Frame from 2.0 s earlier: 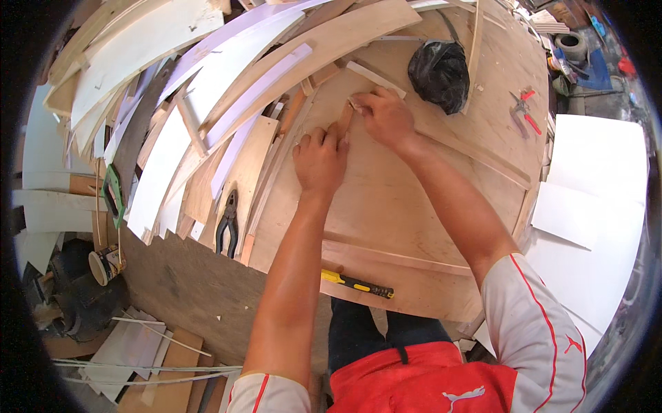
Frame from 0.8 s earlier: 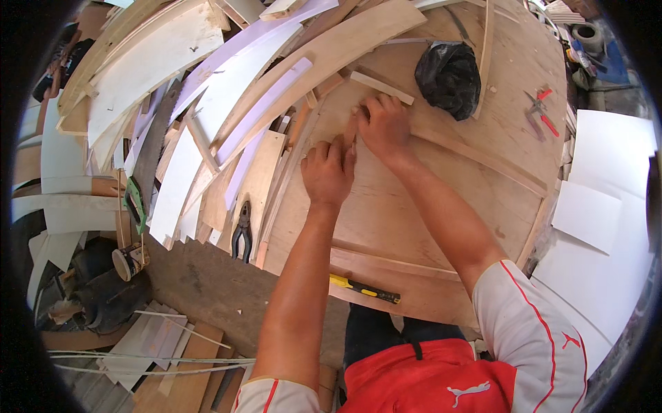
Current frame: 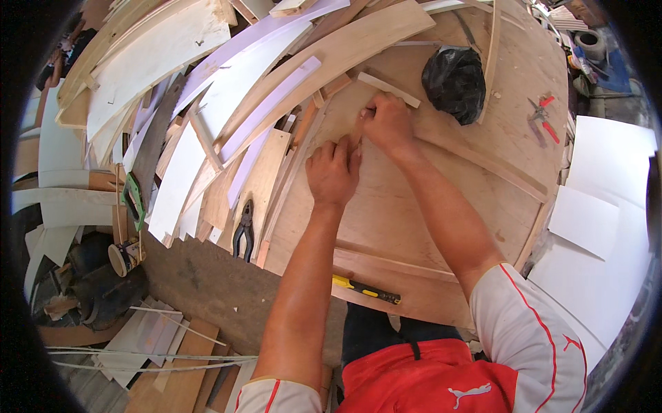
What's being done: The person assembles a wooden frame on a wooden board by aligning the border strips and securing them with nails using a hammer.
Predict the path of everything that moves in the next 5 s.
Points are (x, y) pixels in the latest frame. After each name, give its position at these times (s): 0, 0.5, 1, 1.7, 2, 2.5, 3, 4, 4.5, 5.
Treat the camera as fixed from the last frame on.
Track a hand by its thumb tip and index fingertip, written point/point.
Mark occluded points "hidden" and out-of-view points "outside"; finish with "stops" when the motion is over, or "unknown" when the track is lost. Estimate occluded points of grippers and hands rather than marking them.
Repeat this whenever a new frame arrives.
right hand: (364, 111)/(371, 107) (362, 115)/(368, 104) (374, 118)/(376, 110) (374, 114)/(376, 107) (375, 118)/(379, 109) (377, 124)/(374, 115) (375, 125)/(370, 114) (371, 124)/(368, 113) stops

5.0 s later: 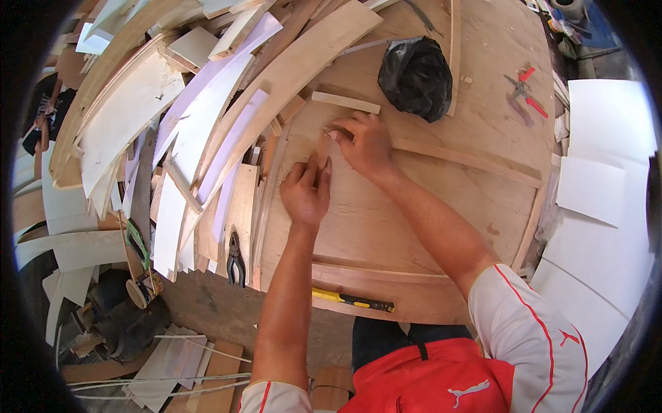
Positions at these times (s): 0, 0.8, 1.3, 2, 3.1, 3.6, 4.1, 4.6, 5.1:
shorter wooden border strip: (322, 153) (321, 153) (322, 153) (320, 154) (321, 156) (311, 225) (317, 243) (323, 246) (322, 250)
left hand: (326, 169)/(317, 155) (326, 169)/(314, 153) (329, 171)/(318, 153) (328, 168)/(317, 151) (328, 166)/(318, 152) (326, 150)/(315, 137) (325, 163)/(316, 144) (333, 176)/(324, 152) (335, 178)/(330, 160)
right hand: (333, 135)/(333, 124) (331, 122)/(334, 117) (330, 120)/(338, 118) (325, 108)/(329, 104) (353, 128)/(349, 124) (354, 141)/(352, 136) (352, 151)/(349, 145) (353, 164)/(353, 157) (350, 149)/(350, 145)

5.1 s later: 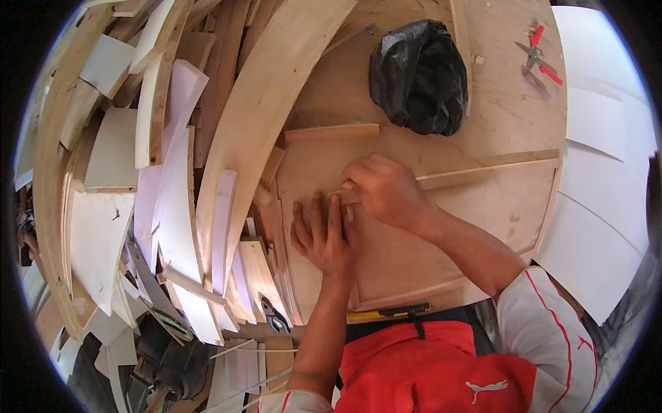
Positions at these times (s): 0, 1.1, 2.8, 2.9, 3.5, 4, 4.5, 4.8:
hammer with yellow and black handle: (379, 313) (379, 313) (372, 315) (371, 313) (430, 288) (405, 138) (399, 163) (400, 161)
long wooden border strip: (458, 177) (427, 154) (449, 225) stops
left hand: (345, 211)/(334, 194) (347, 217)/(335, 201) (335, 193)/(323, 174) (336, 191)/(323, 172) (337, 193)/(324, 175) (338, 201)/(327, 184) (341, 205)/(330, 188) (340, 204)/(329, 189)
right hand: (356, 183)/(354, 179) (343, 194)/(341, 182) (386, 312)/(384, 303) (385, 315)/(383, 306) (441, 298)/(442, 286) (418, 153)/(410, 132) (424, 177)/(411, 156) (421, 175)/(416, 152)

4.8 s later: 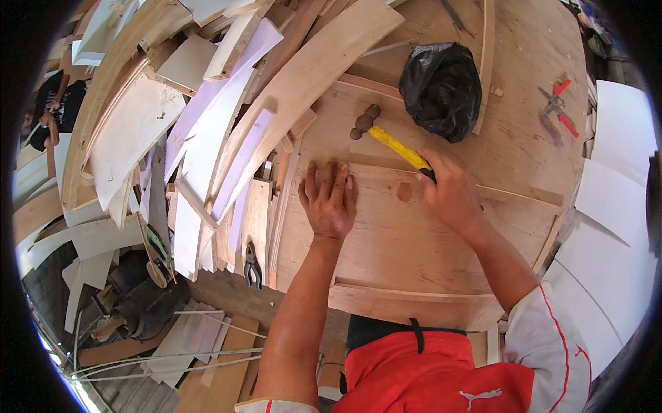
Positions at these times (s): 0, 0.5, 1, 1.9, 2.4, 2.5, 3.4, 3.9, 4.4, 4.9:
hammer with yellow and black handle: (409, 156) (415, 141) (406, 153) (400, 157) (397, 158) (400, 154) (399, 158) (409, 163) (407, 158) (402, 148)
right hand: (423, 174)/(424, 154) (431, 151)/(426, 137) (426, 166)/(410, 147) (428, 173)/(410, 148) (426, 181)/(406, 150) (426, 178)/(408, 147) (424, 174)/(409, 147) (423, 188)/(434, 176) (419, 177)/(425, 165) (420, 168)/(414, 146)

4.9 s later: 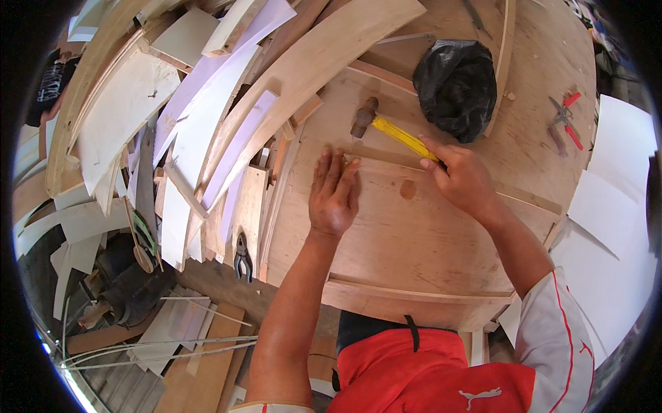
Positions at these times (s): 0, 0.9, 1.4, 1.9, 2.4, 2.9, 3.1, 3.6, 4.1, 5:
hammer with yellow and black handle: (413, 144) (404, 148) (406, 149) (408, 145) (407, 145) (410, 142) (409, 143) (406, 150) (416, 150) (429, 153)
left hand: (351, 177)/(355, 158) (353, 178)/(356, 159) (350, 178)/(356, 159) (351, 178)/(355, 159) (352, 177)/(356, 158) (351, 178)/(356, 158) (351, 178)/(356, 159) (353, 177)/(357, 159) (351, 176)/(354, 156) (349, 179)/(342, 152)
right hand: (426, 165)/(421, 142) (426, 167)/(413, 139) (428, 169)/(414, 144) (428, 167)/(421, 143) (429, 167)/(421, 144) (426, 165)/(420, 148) (427, 165)/(418, 145) (425, 160)/(421, 146) (423, 184)/(434, 161) (430, 178)/(443, 166)

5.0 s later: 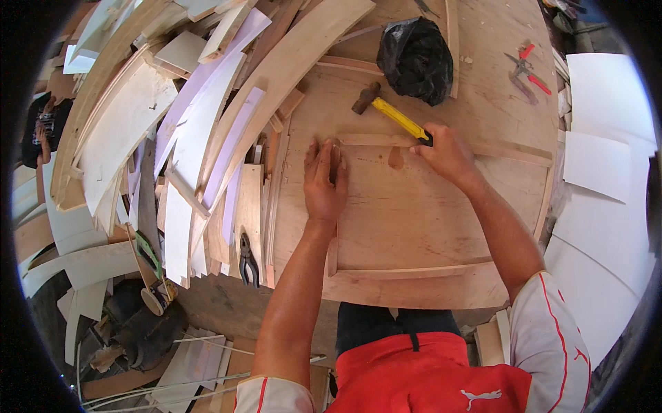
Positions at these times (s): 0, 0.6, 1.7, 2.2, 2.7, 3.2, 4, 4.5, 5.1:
hammer with yellow and black handle: (408, 125) (420, 175) (422, 194) stops
small metal nail: hidden hidden hidden hidden (427, 69) (390, 129) (370, 140) stops
right hand: (415, 150)/(424, 138) (431, 188)/(434, 174) (420, 71)/(418, 70) (419, 63)/(422, 66) (428, 70)/(429, 66) (395, 134)/(389, 118) (376, 150)/(371, 138) (374, 148)/(371, 136) (374, 153)/(370, 142)

